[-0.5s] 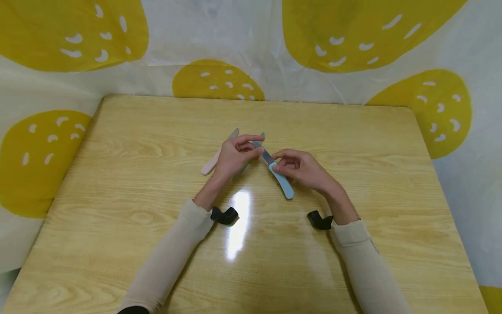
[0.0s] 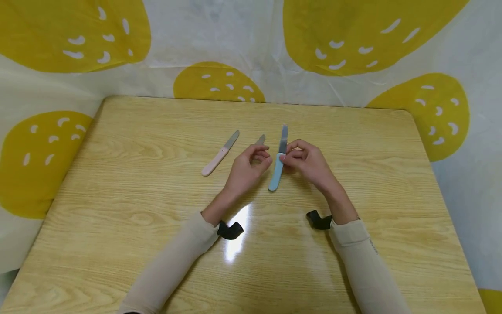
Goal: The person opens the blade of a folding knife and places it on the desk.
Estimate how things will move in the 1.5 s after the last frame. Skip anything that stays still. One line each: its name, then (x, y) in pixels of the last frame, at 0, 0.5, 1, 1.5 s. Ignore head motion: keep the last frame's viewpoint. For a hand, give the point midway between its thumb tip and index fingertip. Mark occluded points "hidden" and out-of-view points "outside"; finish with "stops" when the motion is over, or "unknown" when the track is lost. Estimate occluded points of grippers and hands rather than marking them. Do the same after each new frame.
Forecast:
left hand: (275, 154) (282, 165) (284, 173) (283, 176)
right hand: (288, 155) (296, 149) (306, 140) (307, 142)

